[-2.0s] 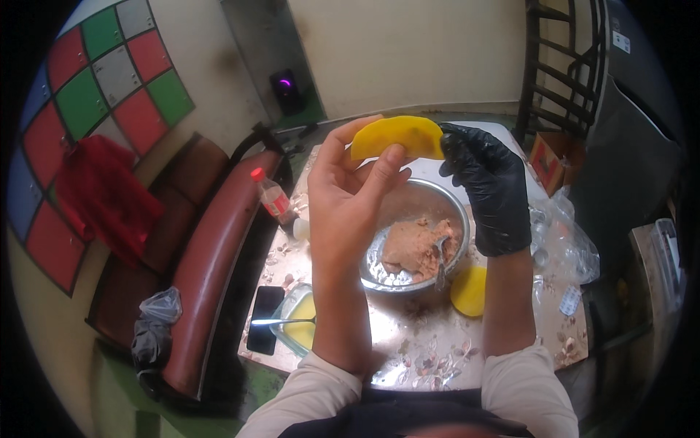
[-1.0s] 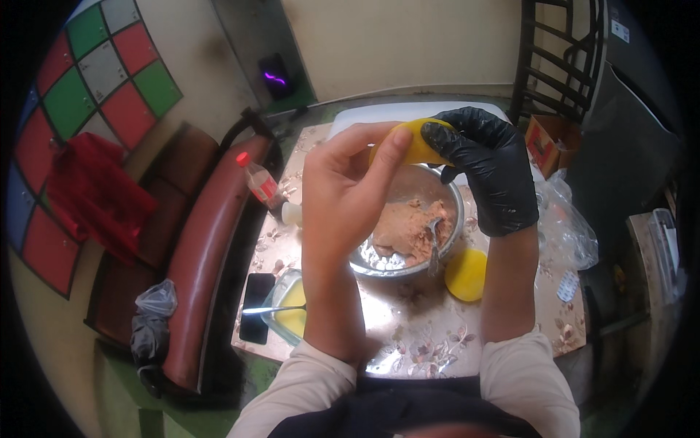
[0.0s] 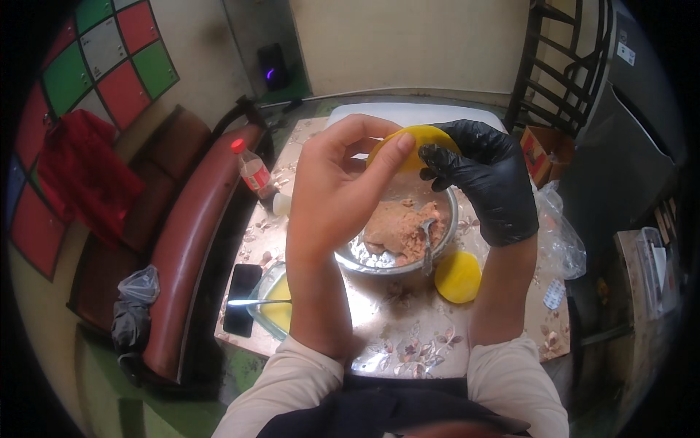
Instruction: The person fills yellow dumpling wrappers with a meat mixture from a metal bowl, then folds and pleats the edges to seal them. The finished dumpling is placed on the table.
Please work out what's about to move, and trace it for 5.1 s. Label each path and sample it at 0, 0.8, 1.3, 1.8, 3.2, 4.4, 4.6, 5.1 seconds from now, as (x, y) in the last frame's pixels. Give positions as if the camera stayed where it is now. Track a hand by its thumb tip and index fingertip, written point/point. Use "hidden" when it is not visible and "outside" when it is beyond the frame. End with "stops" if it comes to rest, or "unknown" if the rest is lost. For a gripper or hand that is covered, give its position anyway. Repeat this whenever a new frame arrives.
folded yellow dumpling: (416, 148) (419, 144) (412, 132) (416, 138) (442, 140) (455, 151) (456, 148) (445, 154)
left hand: (411, 139)/(405, 136) (410, 129)/(408, 123) (397, 118)/(394, 112) (406, 119)/(404, 115) (418, 135)/(412, 133) (429, 150)/(417, 131) (429, 154)/(422, 139) (418, 142)/(414, 137)
right hand: (431, 150)/(426, 132) (440, 131)/(435, 120) (445, 142)/(443, 134) (445, 127)/(439, 121) (452, 119)/(445, 111) (440, 153)/(439, 139) (439, 151)/(445, 131) (446, 140)/(443, 126)

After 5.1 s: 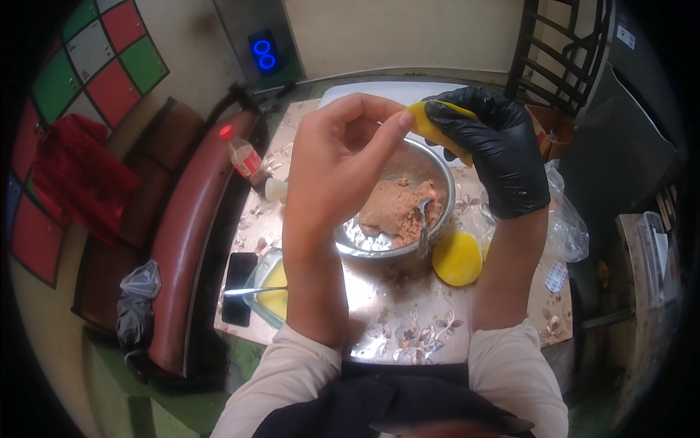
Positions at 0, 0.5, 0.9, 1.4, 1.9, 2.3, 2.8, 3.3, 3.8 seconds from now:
folded yellow dumpling: (437, 129) (438, 131) (438, 137) (443, 121) (428, 123) (426, 126) (428, 116) (422, 127) (416, 110)
left hand: (407, 117)/(403, 112) (411, 120)/(407, 111) (411, 116)/(407, 103) (411, 125)/(407, 116) (401, 103)/(396, 89) (407, 117)/(401, 106) (398, 112)/(389, 97) (394, 119)/(390, 108) (384, 101)/(382, 94)
right hand: (438, 115)/(434, 100) (437, 117)/(432, 102) (433, 123)/(428, 107) (429, 122)/(432, 95) (441, 112)/(435, 95) (432, 115)/(430, 100) (425, 127)/(420, 98) (417, 123)/(421, 96) (437, 97)/(436, 88)

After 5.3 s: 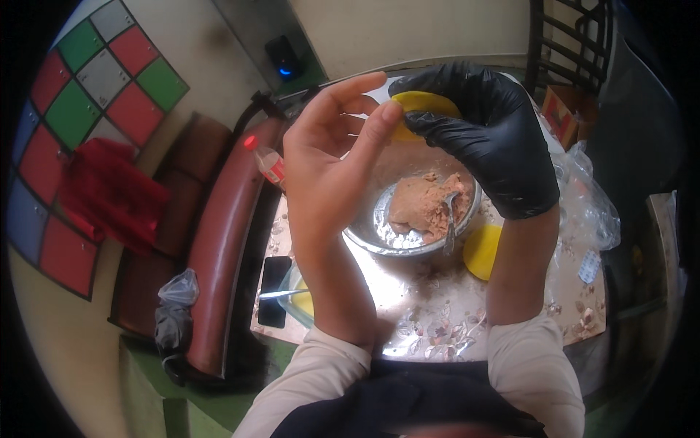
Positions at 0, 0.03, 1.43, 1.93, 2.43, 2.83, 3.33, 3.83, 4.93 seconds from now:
folded yellow dumpling: (422, 109) (423, 109) (401, 108) (399, 114) (397, 116) (409, 108) (404, 108) (394, 113) (392, 115)
left hand: (398, 109)/(385, 94) (400, 111)/(388, 96) (394, 102)/(386, 97) (389, 105)/(382, 100) (392, 102)/(377, 90) (397, 97)/(396, 85) (391, 94)/(387, 85) (393, 103)/(387, 97) (400, 99)/(400, 87)
right hand: (414, 120)/(407, 86) (416, 121)/(409, 83) (414, 101)/(409, 86) (413, 102)/(408, 82) (424, 113)/(410, 87) (420, 101)/(419, 66) (425, 90)/(419, 77) (415, 93)/(411, 81) (418, 100)/(418, 73)

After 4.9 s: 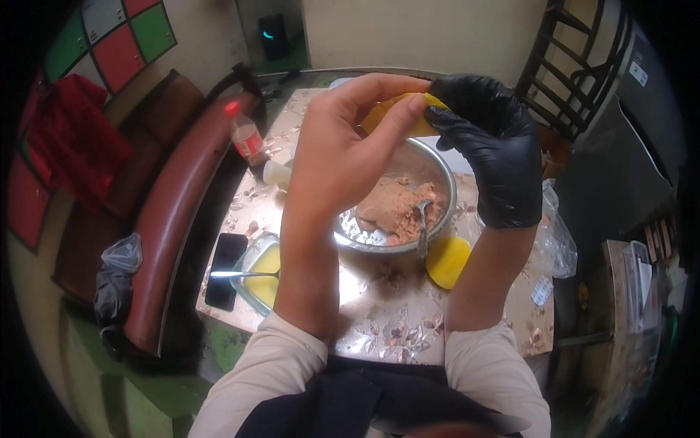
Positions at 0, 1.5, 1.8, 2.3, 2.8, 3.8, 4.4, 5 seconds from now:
folded yellow dumpling: (408, 116) (411, 113) (412, 117) (414, 116) (410, 121) (403, 119) (410, 123) (403, 64)
left hand: (423, 104)/(421, 93) (430, 103)/(421, 88) (433, 106)/(429, 89) (434, 105)/(429, 91) (433, 110)/(425, 101) (442, 122)/(432, 103) (420, 78)/(408, 92) (387, 53)/(400, 57)
right hand: (440, 109)/(443, 85) (473, 98)/(447, 85) (452, 114)/(448, 85) (453, 110)/(450, 91) (450, 110)/(446, 94) (457, 122)/(446, 103) (436, 111)/(428, 96) (457, 83)/(445, 71)

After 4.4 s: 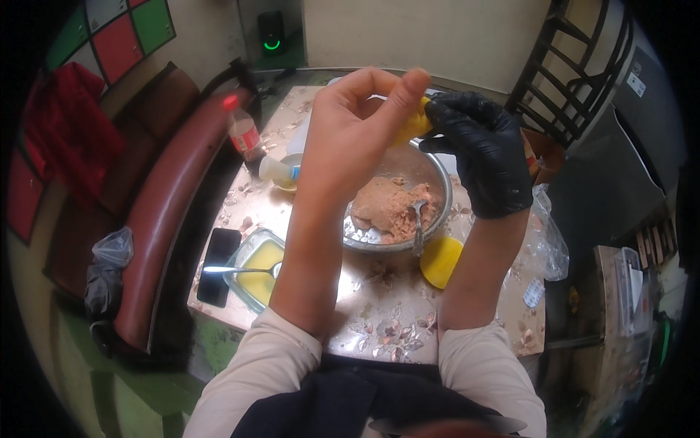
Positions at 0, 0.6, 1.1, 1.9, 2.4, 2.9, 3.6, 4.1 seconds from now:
folded yellow dumpling: (413, 123) (409, 64) (394, 70) (409, 75) (411, 79) (416, 84) (420, 85) (428, 95)
left hand: (427, 79)/(412, 93) (396, 53)/(406, 58) (376, 48)/(375, 53) (417, 77)/(401, 58) (409, 71)/(398, 59) (421, 84)/(400, 63) (432, 89)/(398, 55) (425, 85)/(408, 66)
right hand: (439, 112)/(431, 97) (460, 86)/(448, 74) (433, 92)/(425, 88) (439, 96)/(434, 92) (435, 100)/(435, 88) (440, 91)/(439, 78) (446, 88)/(443, 81) (447, 88)/(445, 82)

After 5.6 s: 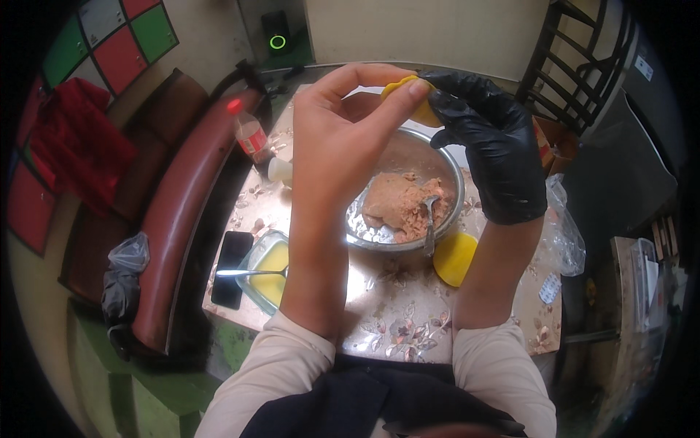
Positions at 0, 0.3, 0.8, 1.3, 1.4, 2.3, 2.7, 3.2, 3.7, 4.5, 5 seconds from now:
folded yellow dumpling: (420, 103) (423, 104) (431, 98) (425, 106) (425, 107) (420, 110) (437, 86) (422, 85) (409, 84) (413, 90) (426, 92)
left hand: (424, 89)/(410, 77) (428, 84)/(414, 76) (415, 71)/(414, 66) (425, 84)/(414, 76) (425, 86)/(413, 77) (412, 77)/(406, 76) (419, 66)/(414, 70) (413, 66)/(401, 64) (424, 82)/(396, 54) (405, 69)/(392, 60) (420, 73)/(406, 63)
right hand: (440, 100)/(433, 80) (441, 96)/(435, 81) (457, 91)/(447, 76) (444, 94)/(438, 81) (442, 95)/(437, 80) (432, 95)/(428, 84) (462, 79)/(450, 68) (445, 82)/(437, 76) (443, 84)/(435, 76) (452, 85)/(435, 76) (448, 80)/(440, 78)

